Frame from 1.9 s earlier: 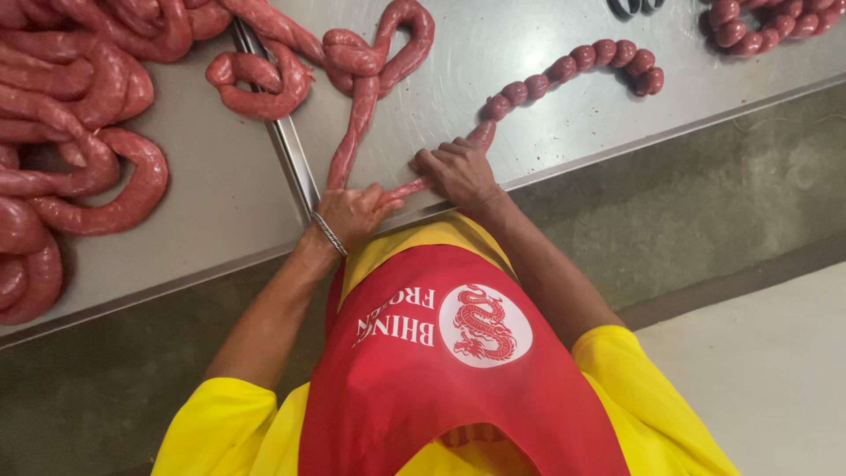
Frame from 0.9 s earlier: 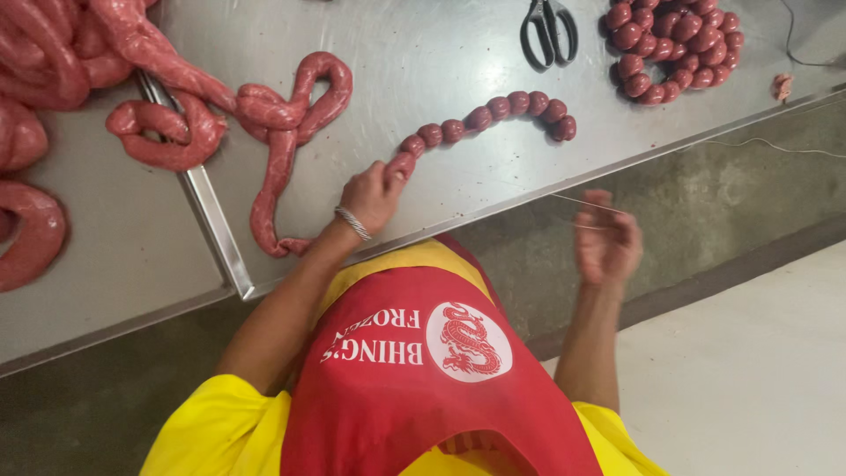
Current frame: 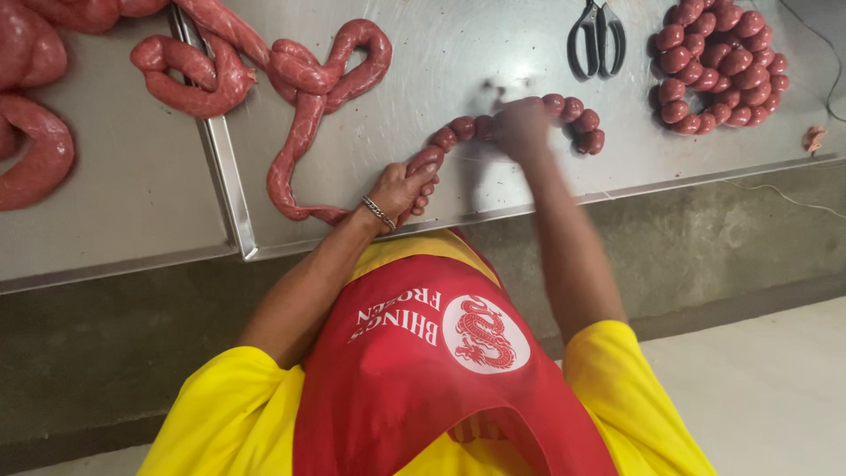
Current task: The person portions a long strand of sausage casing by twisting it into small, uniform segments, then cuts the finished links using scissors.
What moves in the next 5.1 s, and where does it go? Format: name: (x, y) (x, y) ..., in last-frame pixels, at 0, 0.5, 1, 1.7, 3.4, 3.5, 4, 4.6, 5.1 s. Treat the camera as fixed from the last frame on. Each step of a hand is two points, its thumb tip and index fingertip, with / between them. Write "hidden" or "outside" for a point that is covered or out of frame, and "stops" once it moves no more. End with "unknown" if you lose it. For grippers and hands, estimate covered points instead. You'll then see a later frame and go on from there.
long red sausage strand: (297, 140) (300, 135) (304, 137) (301, 147) (301, 145) (313, 147) stops
chain of round sausage links: (486, 127) (513, 119) (526, 133) (495, 135) (486, 131) (500, 136) (504, 139) (489, 133) (490, 131)
thin white string: (601, 196) (635, 239) (618, 280) (591, 210) (605, 243) (613, 232) (617, 245) (611, 222) (615, 262)
left hand: (436, 167)/(436, 183) (428, 168)/(428, 189) (411, 146)/(428, 165) (403, 162)/(403, 192) (400, 164)/(397, 194) (401, 168)/(401, 189) (393, 175)/(387, 187) (397, 180)/(398, 192) (399, 174)/(398, 183)
right hand: (486, 135)/(490, 126) (665, 278)/(659, 270) (544, 321)/(541, 322) (446, 228)/(444, 175) (680, 272)/(670, 272) (615, 280)/(608, 273) (592, 282)/(583, 278) (446, 224)/(439, 191) (570, 319)/(557, 317)

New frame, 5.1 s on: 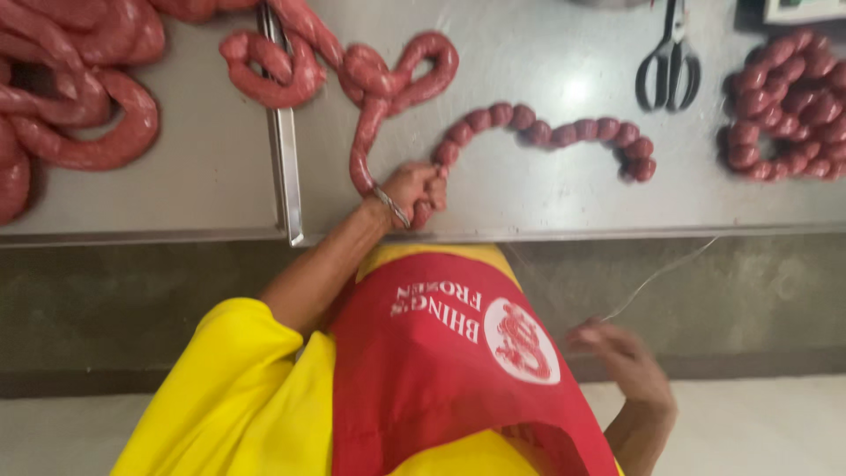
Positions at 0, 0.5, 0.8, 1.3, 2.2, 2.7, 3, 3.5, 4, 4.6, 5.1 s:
long red sausage strand: (364, 139) (369, 130) (376, 128) (365, 137) (361, 127) (363, 117) (358, 133) (354, 129) (365, 115) (360, 119) (354, 116)
chain of round sausage links: (539, 134) (542, 128) (543, 134) (533, 133) (524, 135) (524, 124) (523, 126) (521, 124) (526, 117) (526, 117) (518, 133)
black-handled scissors: (670, 53) (670, 53) (670, 53) (670, 53) (670, 53) (653, 61) (666, 107) (483, 220) (473, 206) (615, 51) (631, 54)
thin white string: (648, 282) (655, 217) (663, 235) (566, 259) (576, 259) (445, 193) hidden hidden hidden outside outside
left hand: (442, 169)/(440, 177) (443, 175)/(443, 195) (438, 176)/(441, 192) (443, 160)/(444, 176) (424, 170)/(435, 167) (411, 166)/(420, 176) (414, 161)/(426, 161) (422, 162)/(436, 165) (412, 165)/(421, 176) (428, 198)/(431, 206) (422, 182)/(429, 189)
right hand: (594, 333)/(580, 330) (675, 218)/(693, 193) (469, 178)/(463, 131) (624, 278)/(627, 250) (693, 245)/(712, 247) (633, 104)/(660, 82) (651, 155)/(649, 134) (510, 261)/(486, 242) (482, 229)/(488, 221) (618, 85)/(628, 68) (543, 149)/(544, 112)

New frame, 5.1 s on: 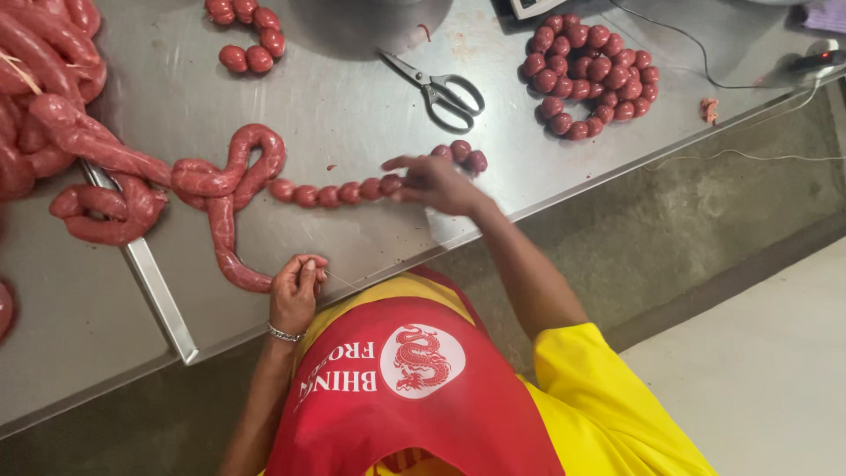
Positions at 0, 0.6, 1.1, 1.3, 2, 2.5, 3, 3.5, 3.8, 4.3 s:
long red sausage strand: (222, 231) (217, 228) (241, 230) (245, 230) (264, 225) (257, 228) (257, 226) (264, 226) (250, 228) (260, 231)
chain of round sausage links: (373, 189) (567, 99) hidden hidden hidden hidden hidden hidden hidden hidden
thin white string: (734, 153) (734, 153) (570, 221) (525, 240) (371, 253) (374, 250) (448, 245) (354, 263) (365, 245) (455, 246)
left hand: (314, 262)/(325, 264) (325, 266)/(338, 265) (327, 248)/(339, 248) (334, 247)/(344, 251) (375, 262)/(372, 236) (358, 257)/(360, 234) (341, 240)/(348, 246) (358, 249)/(360, 232) (349, 255)/(348, 229) (350, 240)/(360, 246)
right hand: (400, 194)/(387, 164) (530, 121)/(546, 97) (539, 225)/(526, 214) (524, 268)/(512, 269) (353, 258)/(356, 256) (372, 242)/(372, 247) (460, 253)/(466, 258) (354, 280)/(352, 264) (356, 241)/(361, 244) (481, 239)/(489, 248)

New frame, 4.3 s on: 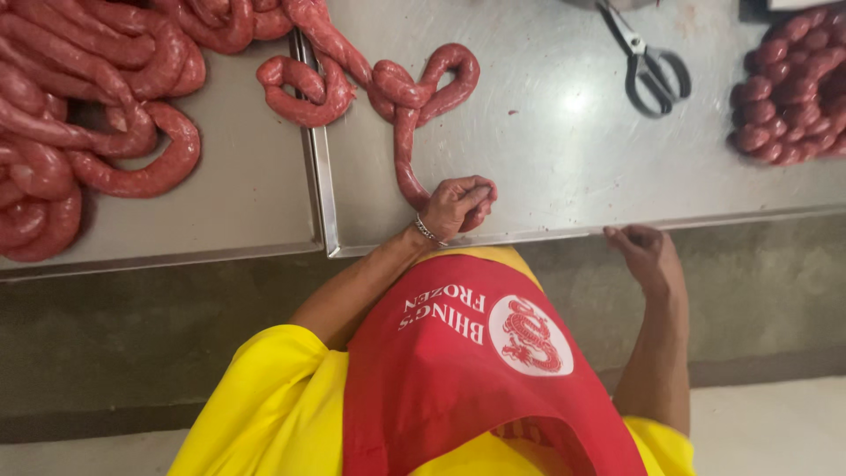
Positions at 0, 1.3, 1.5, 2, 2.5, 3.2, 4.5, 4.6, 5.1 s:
long red sausage strand: (403, 148) (568, 174) (564, 141) (472, 163) (523, 162) (478, 198) (492, 207) (505, 201) (501, 209)
thin white string: (568, 229) hidden hidden hidden hidden hidden outside stops
left hand: (485, 187)/(492, 196) (509, 106)/(500, 111) (493, 121)/(487, 70) (347, 130)/(363, 107) (503, 175)/(511, 141) (452, 214)/(433, 202) (496, 213)/(483, 203) (492, 211)/(474, 201) (458, 219)/(439, 206)
right hand: (610, 231)/(610, 243) (735, 206)/(735, 187) (705, 194)/(714, 171) (607, 182)/(619, 156) (609, 188)/(619, 177) (525, 210)/(528, 192) (495, 201)/(502, 180) (512, 201)/(524, 184) (541, 195)/(557, 191)

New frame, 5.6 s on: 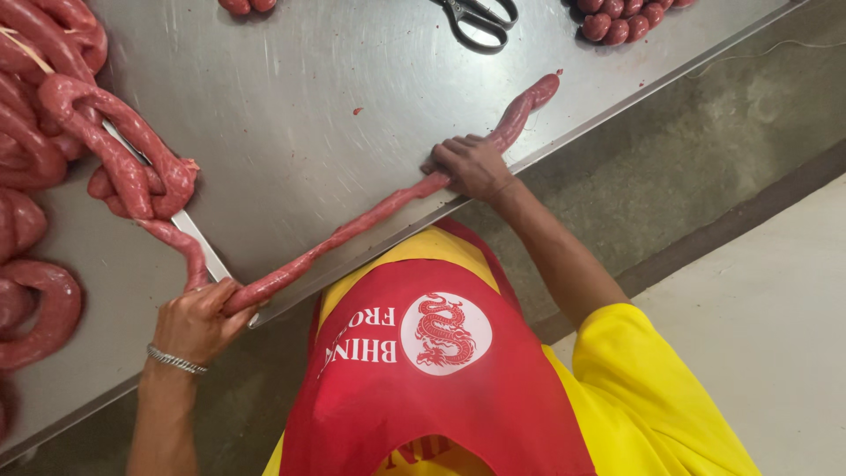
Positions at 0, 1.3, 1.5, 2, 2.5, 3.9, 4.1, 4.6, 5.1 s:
long red sausage strand: (350, 230) (345, 212) (320, 225) (338, 203) (283, 240) (332, 187) (365, 172) (396, 179) (338, 240)
left hand: (258, 304)/(233, 300) (315, 274)/(282, 263) (301, 265)/(277, 261) (288, 262)/(274, 265) (246, 259)/(231, 263) (288, 253)/(274, 223) (363, 227)/(336, 186) (385, 193)/(384, 181) (339, 240)/(330, 236)
right hand: (429, 167)/(441, 163) (502, 119)/(479, 77) (369, 211)/(343, 179) (295, 253)/(296, 242) (287, 222)/(312, 218) (450, 138)/(454, 122) (465, 147)/(477, 127) (444, 179)/(457, 124) (344, 232)/(344, 218)

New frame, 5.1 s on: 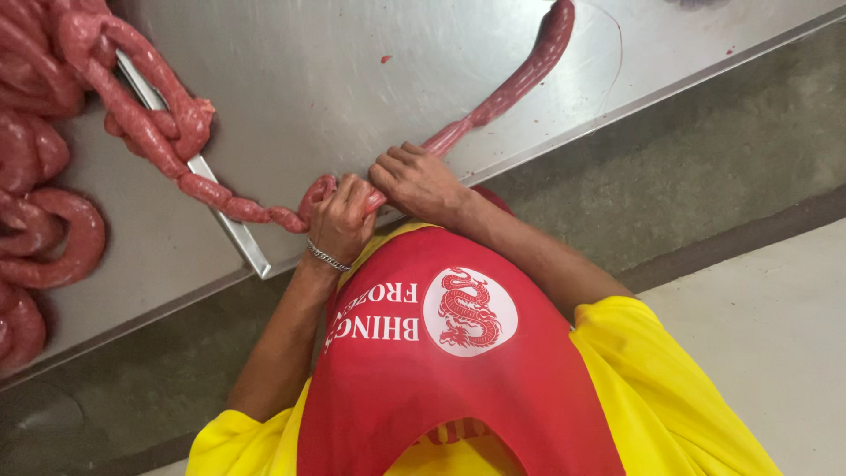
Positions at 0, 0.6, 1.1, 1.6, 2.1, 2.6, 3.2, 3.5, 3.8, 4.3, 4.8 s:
long red sausage strand: (377, 198) (356, 182) (403, 170) (435, 160) (405, 146) (375, 156) (336, 167) (338, 162) (413, 150) (350, 162) (346, 162)
thin white string: hidden hidden hidden hidden hidden (731, 53) (505, 56) (702, 82) (572, 181) (581, 109) hidden
left hand: (378, 199)/(370, 193) (340, 204)/(326, 196) (401, 204)/(387, 159) (434, 171)/(419, 156) (388, 168)/(372, 150) (473, 108)/(456, 97) (484, 64)/(484, 88) (484, 62)/(486, 93) (470, 75)/(477, 92) (482, 94)/(477, 76) (465, 71)/(464, 100)
right hand: (384, 191)/(386, 176) (375, 176)/(387, 163) (477, 58)/(480, 5) (493, 72)/(482, 8) (495, 74)/(496, 61) (804, 18)/(781, 21) (525, 108)/(500, 60) (686, 124)/(680, 125) (611, 208)/(602, 214) (642, 111)/(628, 97) (485, 121)/(455, 47)

